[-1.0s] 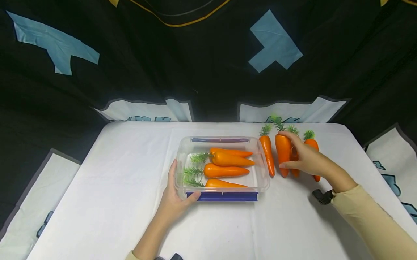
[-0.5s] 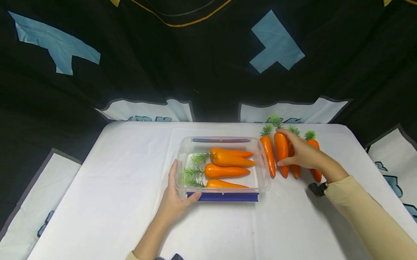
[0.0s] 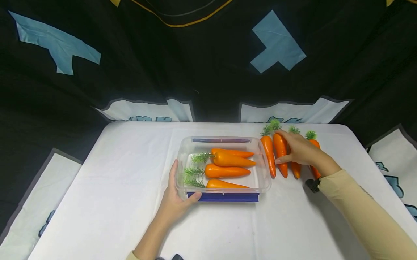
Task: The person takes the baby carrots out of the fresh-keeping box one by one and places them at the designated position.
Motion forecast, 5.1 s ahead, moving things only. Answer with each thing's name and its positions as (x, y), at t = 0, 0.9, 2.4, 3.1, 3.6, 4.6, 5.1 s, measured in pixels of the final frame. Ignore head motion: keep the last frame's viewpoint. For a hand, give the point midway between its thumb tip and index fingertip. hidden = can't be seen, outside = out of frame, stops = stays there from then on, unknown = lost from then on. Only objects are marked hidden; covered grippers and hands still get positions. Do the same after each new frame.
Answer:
orange toy carrot: (231, 160) (231, 160) (226, 162) (227, 159) (230, 154) (266, 141) (288, 171)
right hand: (268, 146) (269, 140) (219, 168) (221, 166) (224, 160) (260, 141) (281, 170)

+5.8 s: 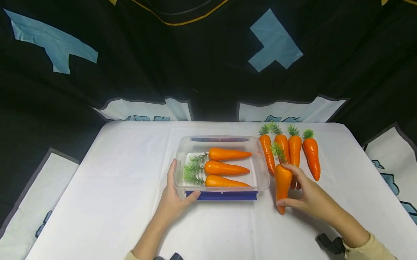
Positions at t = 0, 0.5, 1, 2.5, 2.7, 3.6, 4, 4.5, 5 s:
orange toy carrot: (283, 185) (281, 189) (283, 196) (296, 209) stops
right hand: (273, 183) (271, 183) (269, 188) (233, 165) (222, 170) (209, 176) (208, 179) stops

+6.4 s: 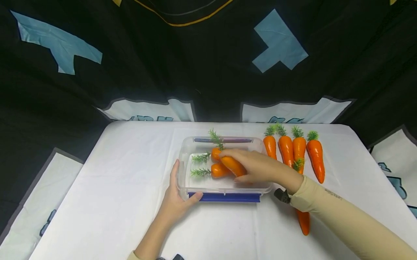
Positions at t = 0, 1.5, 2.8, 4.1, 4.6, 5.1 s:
orange toy carrot: (235, 167) (309, 172) (317, 196) (318, 183) stops
right hand: (221, 168) (296, 166) (301, 185) (265, 153) (223, 161) (214, 171)

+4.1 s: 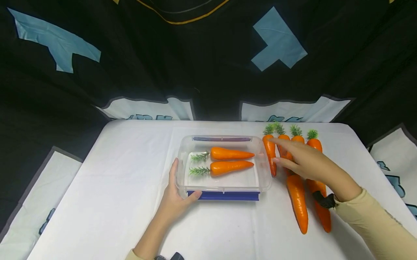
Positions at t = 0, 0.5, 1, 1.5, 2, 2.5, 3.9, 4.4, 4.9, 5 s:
orange toy carrot: (228, 168) (228, 168) (223, 170) (224, 169) (226, 174) (227, 178) (229, 174) (238, 151) (281, 156) (286, 157)
right hand: (264, 152) (221, 160) (212, 170) (215, 175) (217, 179) (217, 179) (218, 175) (224, 152) (272, 155) (278, 156)

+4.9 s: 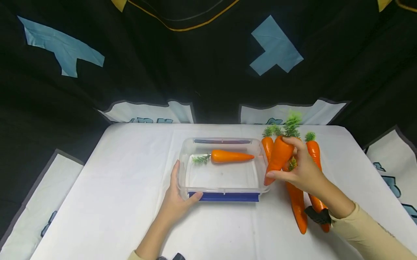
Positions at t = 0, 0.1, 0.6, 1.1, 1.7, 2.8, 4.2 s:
orange toy carrot: (280, 157) (285, 159) (302, 160) (289, 185) (284, 188) (282, 193) (283, 205)
right hand: (270, 156) (277, 157) (293, 157) (278, 177) (271, 178) (266, 181) (219, 158)

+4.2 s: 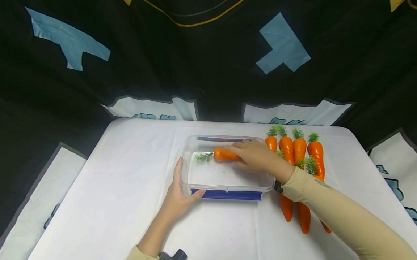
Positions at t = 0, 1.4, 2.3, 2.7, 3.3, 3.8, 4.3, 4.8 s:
orange toy carrot: (229, 155) (232, 168) (233, 169) (235, 170) (233, 167) (241, 147) (272, 143) (318, 165)
right hand: (222, 156) (220, 169) (221, 171) (222, 171) (219, 165) (227, 145) (261, 140) (306, 159)

